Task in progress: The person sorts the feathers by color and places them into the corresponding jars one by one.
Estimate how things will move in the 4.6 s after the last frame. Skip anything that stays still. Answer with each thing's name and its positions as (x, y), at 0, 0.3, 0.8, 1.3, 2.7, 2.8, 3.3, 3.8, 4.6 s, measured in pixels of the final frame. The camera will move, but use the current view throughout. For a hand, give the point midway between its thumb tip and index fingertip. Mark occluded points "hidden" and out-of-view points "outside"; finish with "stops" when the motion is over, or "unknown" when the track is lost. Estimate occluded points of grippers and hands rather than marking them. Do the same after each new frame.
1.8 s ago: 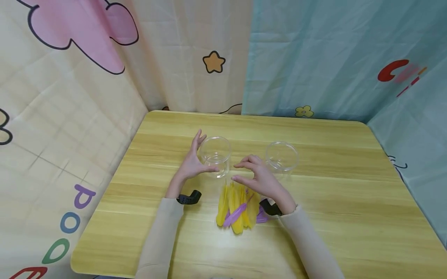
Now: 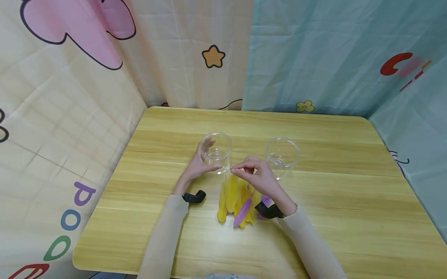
yellow feather: (232, 193) (233, 167) (228, 137) (218, 149) (218, 149) (218, 149) (218, 149) (218, 149) hidden
yellow feather: hidden hidden hidden hidden (244, 191) (245, 191) (246, 186) (240, 172) (225, 134)
narrow golden-yellow feather: hidden hidden hidden hidden hidden hidden (248, 204) (247, 218) (247, 218)
purple feather: (242, 213) (242, 214) (242, 214) (242, 214) (242, 210) (245, 210) (256, 216) stops
right hand: (231, 172) (243, 151) (248, 120) (233, 136) (241, 172) (242, 170) (243, 162) (243, 147) (235, 109)

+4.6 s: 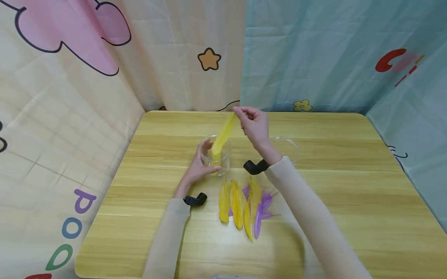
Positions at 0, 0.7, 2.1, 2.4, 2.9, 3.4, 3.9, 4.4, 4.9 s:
yellow feather: (223, 136) (221, 149) (221, 149) (221, 149) hidden hidden hidden hidden hidden
yellow feather: (237, 205) (237, 205) (238, 201) (239, 194) (231, 163) (225, 138) (221, 150) stops
right hand: (233, 110) (231, 136) (237, 179) (240, 171) (240, 139) (237, 115) (230, 131) (235, 162) (236, 185)

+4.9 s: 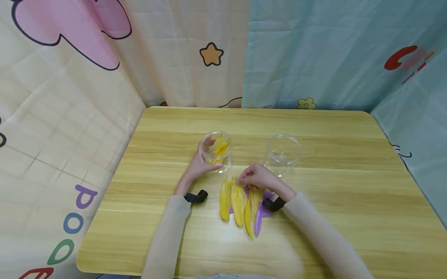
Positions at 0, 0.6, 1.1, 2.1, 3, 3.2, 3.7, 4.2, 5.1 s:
yellow feather: (238, 204) (240, 203) (249, 201) (224, 149) (220, 147) (220, 147) hidden hidden hidden
yellow feather: hidden hidden (239, 199) (239, 199) (239, 199) (239, 199) (240, 198) (238, 191) (225, 143)
right hand: (237, 184) (243, 185) (246, 183) (238, 131) (237, 156) (242, 168) (246, 176) (246, 170) (243, 123)

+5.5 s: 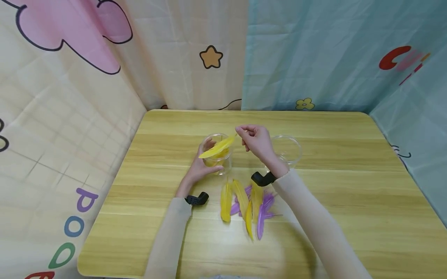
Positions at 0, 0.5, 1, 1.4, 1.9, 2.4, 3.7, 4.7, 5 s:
yellow feather: (218, 147) (217, 149) (217, 148) (224, 138) (221, 148) (221, 148) hidden hidden hidden
yellow feather: (241, 197) (241, 197) (241, 197) (241, 197) (241, 197) (241, 197) (243, 196) (225, 140) (219, 148)
right hand: (234, 130) (239, 140) (236, 138) (241, 126) (237, 136) (243, 176) (237, 177) (239, 125) (232, 134)

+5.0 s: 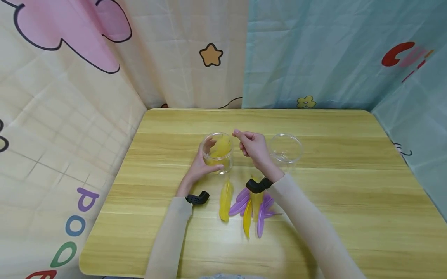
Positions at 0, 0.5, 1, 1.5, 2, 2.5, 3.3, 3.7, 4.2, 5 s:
yellow feather: (226, 201) (226, 201) (226, 201) (226, 201) (227, 201) (227, 171) (223, 144) stops
right hand: (233, 133) (237, 154) (229, 176) (227, 179) (229, 177) (236, 147) (231, 128) (237, 136) (247, 169) (253, 179)

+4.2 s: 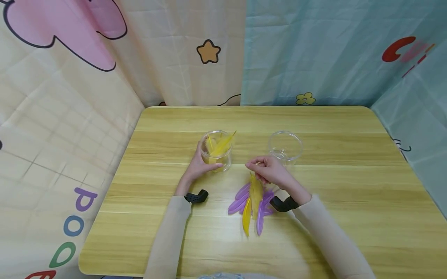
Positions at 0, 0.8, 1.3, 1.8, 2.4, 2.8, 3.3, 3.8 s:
yellow feather: (256, 193) (256, 195) (256, 198) (245, 172) (223, 141) (221, 145) stops
right hand: (246, 167) (252, 177) (250, 181) (249, 154) (228, 123) (238, 131) (250, 178) (249, 188)

